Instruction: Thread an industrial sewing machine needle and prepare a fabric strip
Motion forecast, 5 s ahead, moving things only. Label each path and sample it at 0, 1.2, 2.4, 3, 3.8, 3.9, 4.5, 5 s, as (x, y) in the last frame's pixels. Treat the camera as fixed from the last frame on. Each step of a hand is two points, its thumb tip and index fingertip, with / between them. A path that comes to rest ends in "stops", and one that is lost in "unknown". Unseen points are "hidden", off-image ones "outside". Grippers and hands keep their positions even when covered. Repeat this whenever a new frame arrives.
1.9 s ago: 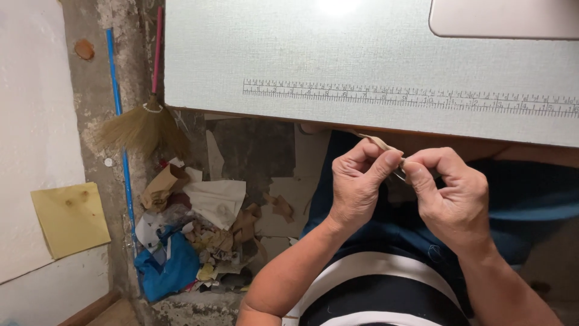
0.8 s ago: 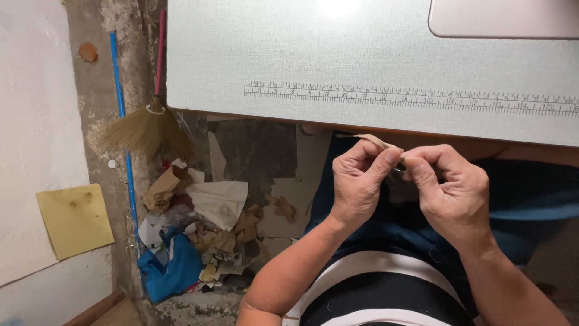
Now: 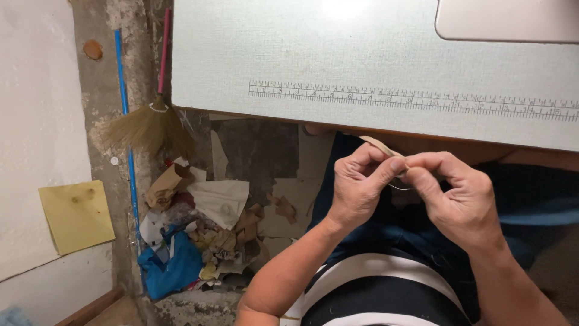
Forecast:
left hand: (401, 160)/(396, 170) (397, 156)/(395, 163) (397, 160)/(388, 168) (397, 162)/(393, 168) (395, 160)/(397, 158) stops
right hand: (411, 170)/(405, 166) (417, 169)/(411, 172) (413, 183)/(414, 167) (412, 182)/(413, 166) (417, 172)/(409, 177) (415, 171)/(409, 176) (410, 167)/(407, 169) (408, 167)/(404, 167)

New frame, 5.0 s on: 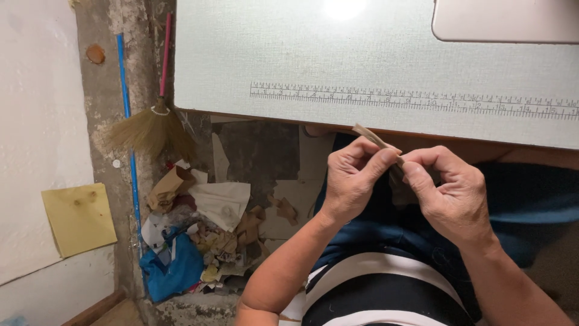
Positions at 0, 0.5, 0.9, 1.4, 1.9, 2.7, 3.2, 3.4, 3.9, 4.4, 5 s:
beige fabric strip: (383, 145) (385, 148) (384, 152) (384, 149) (386, 149) (394, 167) (395, 168) (397, 163) (403, 159) (402, 166) (403, 164)
left hand: (393, 152)/(394, 155) (397, 157)/(393, 164) (394, 157)/(389, 166) (392, 155)/(389, 166) (391, 153)/(391, 159) (393, 150)/(393, 155) (394, 152)/(392, 159) (396, 153)/(393, 158) (403, 164)/(403, 164) (401, 160)/(399, 170) (404, 162)/(401, 164)
right hand: (408, 165)/(403, 166) (408, 176)/(407, 162) (407, 166)/(403, 171) (405, 163)/(400, 166) (404, 160)/(401, 163) (402, 164)/(398, 165) (405, 162)/(401, 163) (407, 165)/(402, 163) (411, 168)/(405, 171) (411, 171)/(402, 176) (412, 152)/(410, 156)

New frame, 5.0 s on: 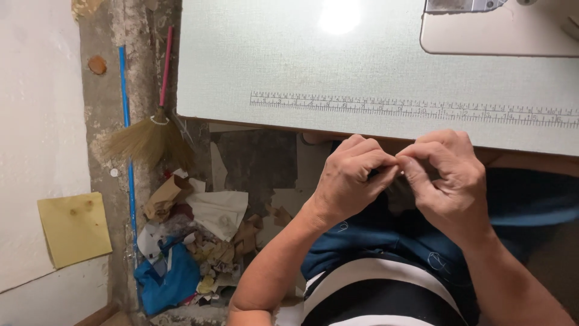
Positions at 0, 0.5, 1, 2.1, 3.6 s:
beige fabric strip: (399, 167) (496, 205) (432, 189) (457, 171) (434, 176)
left hand: (400, 165)/(397, 166) (403, 174)/(401, 182) (423, 180)/(410, 187) (386, 144)/(372, 151) (377, 128)/(382, 129)

